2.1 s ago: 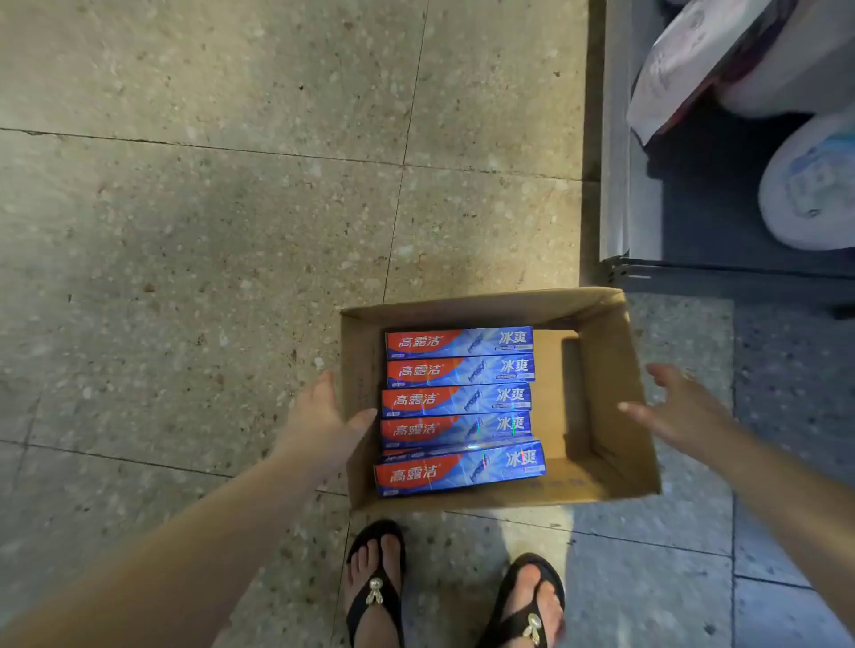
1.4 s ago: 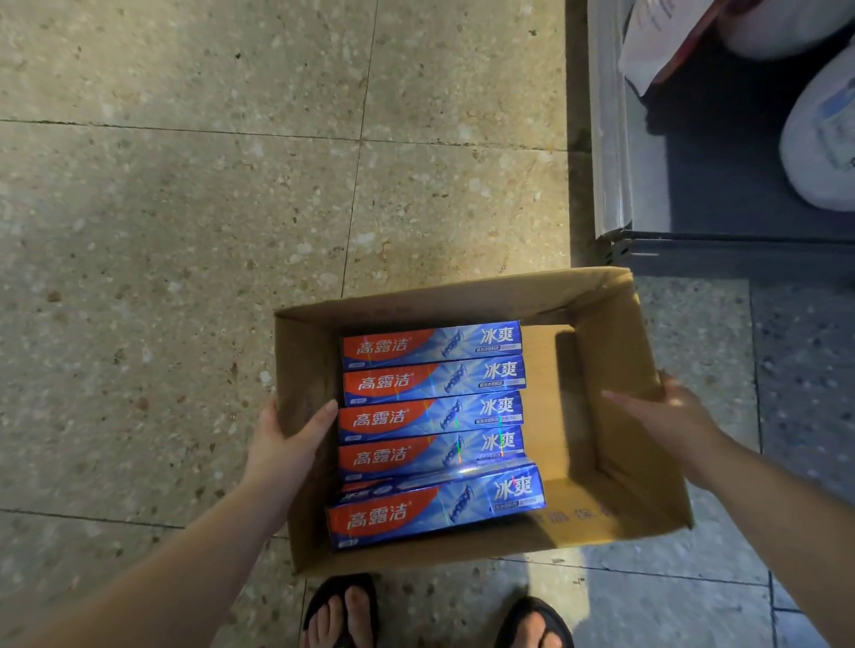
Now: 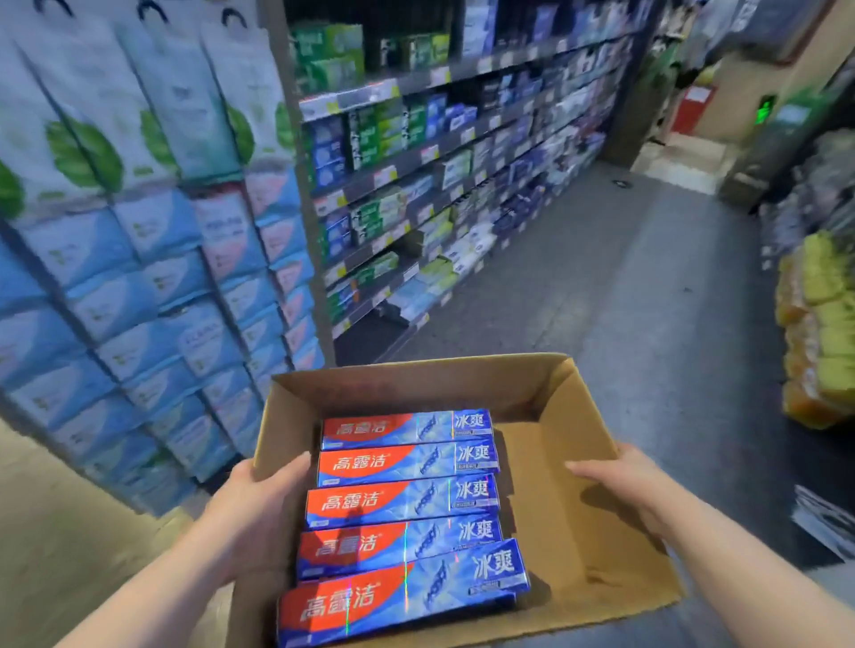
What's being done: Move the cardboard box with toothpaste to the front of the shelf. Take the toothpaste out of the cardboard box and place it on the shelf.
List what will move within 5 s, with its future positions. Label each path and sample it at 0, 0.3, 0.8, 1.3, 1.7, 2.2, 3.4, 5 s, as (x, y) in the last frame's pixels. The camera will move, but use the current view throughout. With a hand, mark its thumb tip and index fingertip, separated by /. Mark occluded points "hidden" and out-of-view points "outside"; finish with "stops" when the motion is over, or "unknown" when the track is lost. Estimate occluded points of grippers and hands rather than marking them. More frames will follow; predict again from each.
open brown cardboard box: (448, 508) (621, 433) (744, 333) (756, 252) (776, 208) (749, 164) (705, 114) (596, 176)
red and blue Colgate toothpaste box: (403, 592) (574, 499) (696, 358) (713, 268) (746, 224) (730, 176) (701, 122) (605, 183)
red and blue Colgate toothpaste box: (406, 428) (586, 369) (722, 276) (744, 210) (759, 178) (738, 141) (690, 104) (579, 179)
red and blue Colgate toothpaste box: (407, 461) (582, 400) (714, 298) (735, 226) (753, 192) (734, 152) (691, 111) (583, 183)
red and blue Colgate toothpaste box: (402, 500) (573, 431) (704, 318) (723, 241) (748, 204) (730, 161) (692, 116) (589, 186)
red and blue Colgate toothpaste box: (398, 542) (569, 465) (698, 337) (716, 254) (745, 214) (729, 169) (697, 118) (596, 186)
red and blue Colgate toothpaste box: hidden hidden (671, 396) (693, 303) hidden hidden (691, 146) hidden
right hand: (556, 463)/(583, 452) (757, 423)/(783, 416) (851, 337)/outside (843, 261)/outside (847, 207)/outside (804, 165)/(812, 175) (730, 109)/(732, 114) (597, 174)/(594, 176)

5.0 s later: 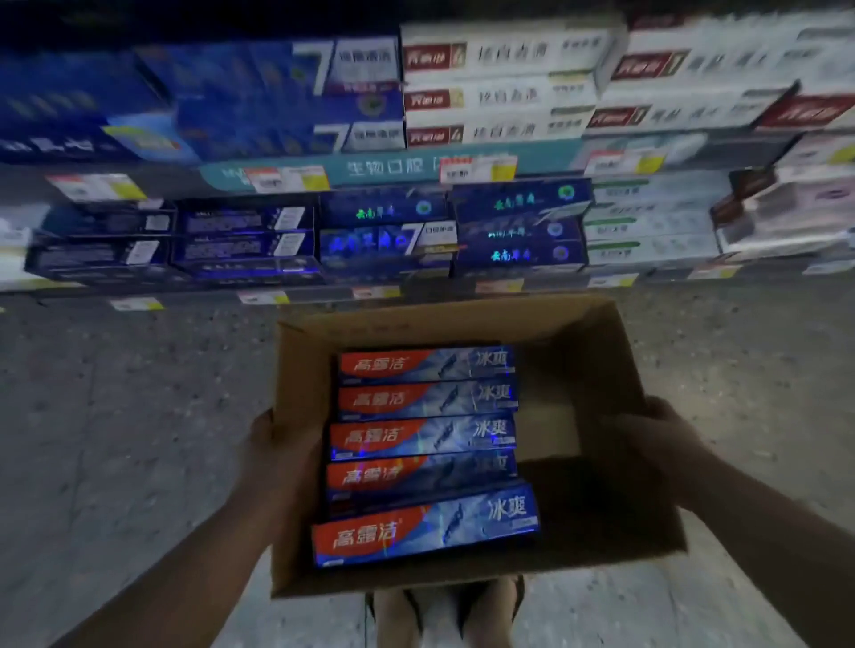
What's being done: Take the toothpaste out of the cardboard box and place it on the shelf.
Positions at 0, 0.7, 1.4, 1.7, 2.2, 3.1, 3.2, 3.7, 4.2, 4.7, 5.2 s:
open brown cardboard box: (470, 445) (453, 385) (454, 384) (454, 384) (454, 384) (454, 384) (454, 384) (454, 384) (454, 384) (454, 384) hidden
red and blue Colgate toothpaste box: (425, 524) (431, 437) (433, 427) (431, 431) (425, 432) (518, 344) (515, 341) (513, 333) (664, 315) hidden hidden
red and blue Colgate toothpaste box: (426, 363) (430, 347) (431, 346) (431, 346) (431, 346) (431, 346) (434, 345) (435, 347) (497, 376) hidden hidden
red and blue Colgate toothpaste box: (426, 398) (430, 367) (434, 366) (434, 366) (434, 366) (434, 366) (434, 366) (434, 366) hidden hidden hidden
red and blue Colgate toothpaste box: (422, 434) (428, 390) (430, 388) (430, 388) (430, 388) (430, 388) (430, 388) (430, 388) hidden hidden hidden
red and blue Colgate toothpaste box: (421, 472) (429, 410) (431, 401) (431, 401) (431, 401) (431, 401) (431, 401) (431, 401) (431, 401) (431, 401) hidden
left hand: (325, 416)/(308, 403) (364, 380)/(352, 373) (405, 415)/(399, 406) (404, 423)/(402, 410) (393, 417)/(395, 407) (414, 358)/(404, 325) (418, 362)/(404, 327) (411, 360)/(405, 330) (423, 425)/(405, 362) unknown
right hand: (602, 419)/(618, 402) (539, 381)/(547, 368) (488, 424)/(487, 415) (472, 445)/(468, 423) (465, 438)/(456, 405) (537, 383)/(544, 354) (535, 379)/(542, 351) (534, 373)/(541, 344) (704, 409)/(720, 351) unknown

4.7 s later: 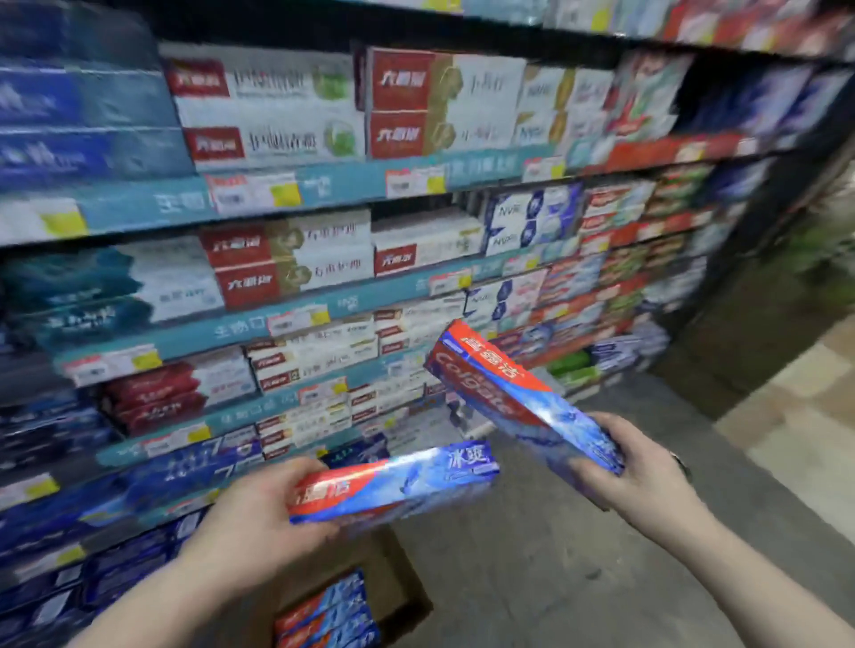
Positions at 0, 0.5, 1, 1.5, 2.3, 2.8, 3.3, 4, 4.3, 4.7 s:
red and blue Colgate toothpaste box: (525, 405) outside outside outside (721, 105) (681, 122) (678, 117) (710, 99) stops
red and blue Colgate toothpaste box: (394, 486) (773, 405) outside (831, 178) (780, 140) (808, 111) (780, 111) (731, 106) (713, 119) (707, 119)
left hand: (344, 540)/(356, 469) (680, 426)/(683, 375) (852, 337)/(849, 299) (788, 191)/(784, 168) (743, 177)/(745, 149) (796, 140)/(754, 125) (761, 133)/(738, 118) (725, 111)/(690, 105) (701, 124)/(675, 110) (688, 121)/(674, 107)
right hand: (572, 470)/(571, 434) outside outside outside (736, 110)/(718, 97) (698, 121)/(681, 108) (694, 113)/(680, 104) (788, 113)/(798, 108) (781, 120)/(773, 124) (778, 121)/(769, 125)

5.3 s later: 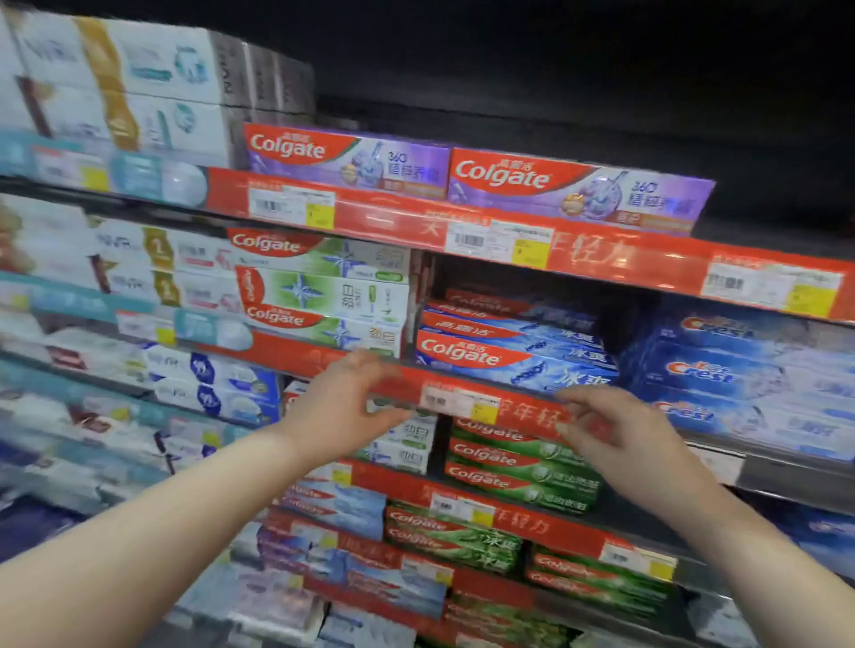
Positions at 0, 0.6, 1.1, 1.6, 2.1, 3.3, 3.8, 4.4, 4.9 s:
red and blue Colgate toothpaste box: hidden hidden outside outside outside (0, 647) (8, 638) (35, 621) (26, 601)
left hand: (417, 411)/(404, 376) outside outside outside outside outside outside outside outside
right hand: (555, 428)/(546, 399) (174, 566)/(182, 507) outside outside outside outside/(41, 640) outside/(42, 638) outside/(60, 630) (19, 638)/(47, 613)

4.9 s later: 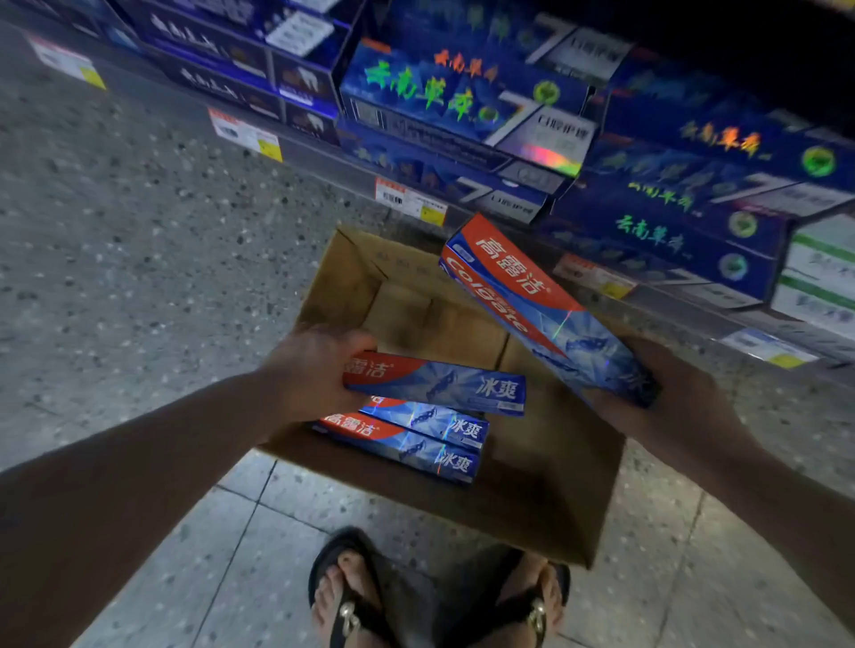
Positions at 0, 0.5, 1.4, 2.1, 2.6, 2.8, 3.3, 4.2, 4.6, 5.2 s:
red and blue Colgate toothpaste box: (430, 382) (577, 642) hidden hidden hidden hidden hidden hidden hidden hidden

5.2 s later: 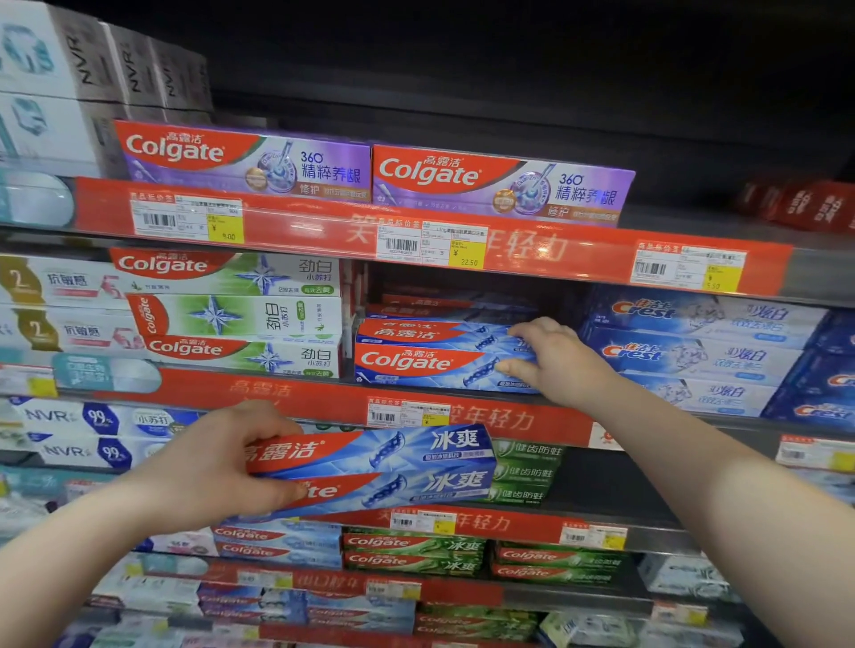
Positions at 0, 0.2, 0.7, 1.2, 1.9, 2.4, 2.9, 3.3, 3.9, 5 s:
red and blue Colgate toothpaste box: (367, 469) (371, 467) (389, 403) (435, 355) (258, 409) (292, 435) (306, 452) (318, 480) (294, 478) (339, 455)
left hand: (305, 499)/(325, 439) (310, 496)/(333, 426) (322, 436)/(334, 392) (370, 375)/(379, 339) (180, 481)/(200, 388) (207, 478)/(231, 409) (226, 505)/(250, 427) (241, 540)/(260, 459) (217, 541)/(236, 460) (257, 507)/(284, 429)
right hand: (495, 362)/(508, 326) (494, 369)/(506, 330) (523, 347)/(523, 313) (564, 357)/(557, 325) (381, 375)/(382, 320) (373, 379)/(375, 314) (393, 321)/(388, 311) (398, 316)/(394, 319) (403, 318)/(418, 340) (439, 372)/(431, 318)

